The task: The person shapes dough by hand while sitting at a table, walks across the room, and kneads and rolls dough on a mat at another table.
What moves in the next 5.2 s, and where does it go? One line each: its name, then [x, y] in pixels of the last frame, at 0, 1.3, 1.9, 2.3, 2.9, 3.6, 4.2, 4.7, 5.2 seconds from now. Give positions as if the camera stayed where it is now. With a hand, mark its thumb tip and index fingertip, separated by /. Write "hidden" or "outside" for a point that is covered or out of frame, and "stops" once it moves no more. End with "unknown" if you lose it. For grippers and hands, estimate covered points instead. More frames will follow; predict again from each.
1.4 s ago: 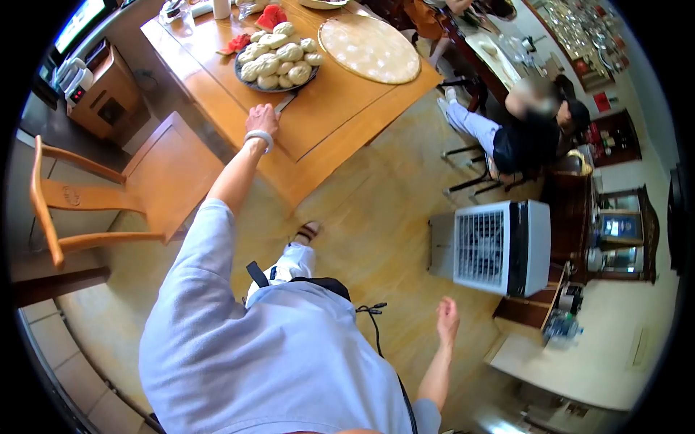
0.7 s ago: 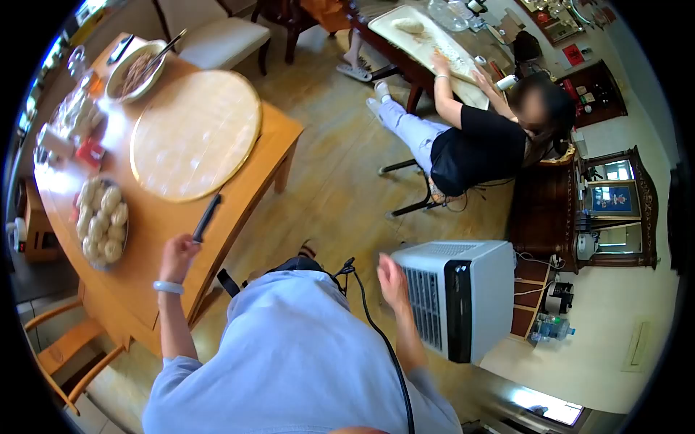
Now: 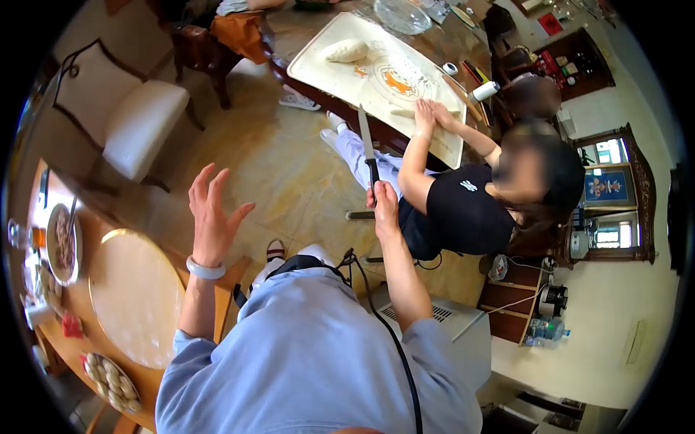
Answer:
black-handled kitchen knife: [368, 149] [448, 77] stops
left hand: [247, 207]/[226, 171] [240, 55]/[243, 44] [252, 52]/[256, 43] [248, 40]/[257, 33] unknown
right hand: [377, 182]/[371, 188] [354, 114]/[357, 118] [323, 159]/[324, 158] [261, 172]/[260, 172] [224, 170]/[224, 170] [196, 207]/[197, 207] [228, 175]/[230, 175] [318, 57]/[328, 65] [346, 41]/[367, 56]

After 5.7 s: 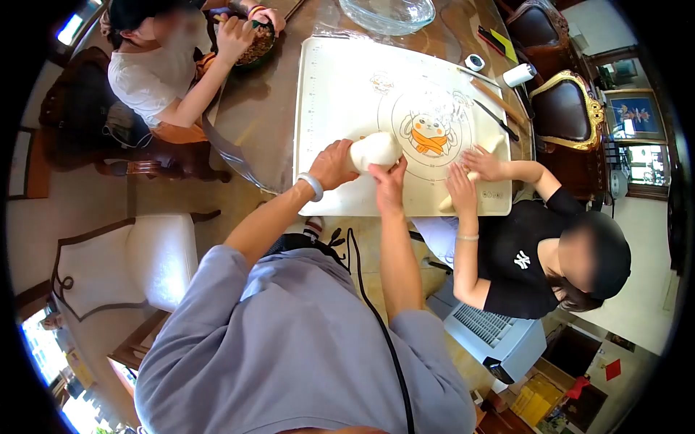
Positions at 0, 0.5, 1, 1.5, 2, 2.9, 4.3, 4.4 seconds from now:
large lump of white dough: [375, 152] [361, 169] [364, 154] [361, 181] [364, 149] [363, 162] stops
left hand: [356, 176]/[351, 146] [360, 174]/[353, 157] [364, 146]/[352, 153] [364, 168]/[355, 167] [363, 141]/[354, 149] [365, 147]/[356, 156] [365, 161]/[359, 148] [369, 156]/[366, 139]
right hand: [378, 160]/[391, 148] [373, 158]/[372, 157] [371, 135]/[374, 146] [368, 163]/[372, 165] [369, 126]/[375, 132] [369, 140]/[374, 140] [378, 155]/[379, 153] [375, 151]/[376, 145]

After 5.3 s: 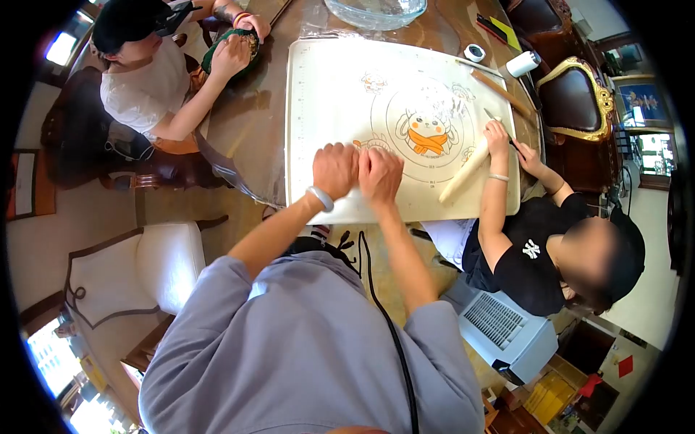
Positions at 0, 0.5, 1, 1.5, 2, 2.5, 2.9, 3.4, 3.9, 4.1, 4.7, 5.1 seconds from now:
large lump of white dough: [358, 168] [358, 151] [352, 173] [357, 165] [353, 168] [357, 162] [352, 166] [351, 182] [354, 160] [356, 188] [353, 190] [359, 171]
left hand: [358, 158]/[351, 156] [357, 137]/[350, 146] [336, 184]/[346, 156] [330, 166]/[340, 153] [353, 178]/[349, 159] [356, 146]/[348, 151] [349, 174]/[345, 152] [349, 174]/[339, 171] [352, 145]/[341, 150] [349, 174]/[339, 172] [352, 168]/[340, 175] [353, 170]/[347, 166]
right hand: [365, 151]/[368, 159] [365, 128]/[371, 135] [368, 186]/[365, 161] [384, 178]/[376, 158] [356, 172]/[362, 156] [363, 141]/[366, 148] [359, 170]/[361, 153] [362, 165]/[364, 163] [363, 136]/[367, 146] [368, 173]/[369, 180] [365, 164]/[367, 173] [370, 166]/[372, 163]

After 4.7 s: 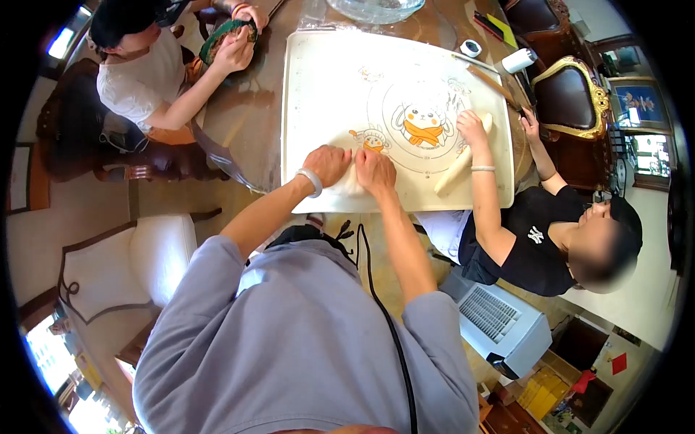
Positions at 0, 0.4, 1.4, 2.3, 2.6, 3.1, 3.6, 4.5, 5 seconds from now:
large lump of white dough: [350, 178] [356, 158] [361, 164] [360, 150] [356, 177] [358, 161] [359, 178] [358, 149] [354, 160]
left hand: [349, 155]/[337, 163] [349, 157]/[344, 153] [360, 144]/[353, 142] [364, 133]/[354, 137] [355, 170]/[352, 156] [359, 140]/[350, 146] [355, 163]/[350, 151] [359, 133]/[348, 136] [355, 149]/[348, 144]
right hand: [361, 152]/[364, 161] [367, 153]/[369, 150] [374, 142]/[372, 152] [372, 124]/[373, 134] [370, 170]/[371, 169] [366, 138]/[369, 144] [373, 156]/[372, 158] [370, 124]/[372, 128] [363, 145]/[367, 138]

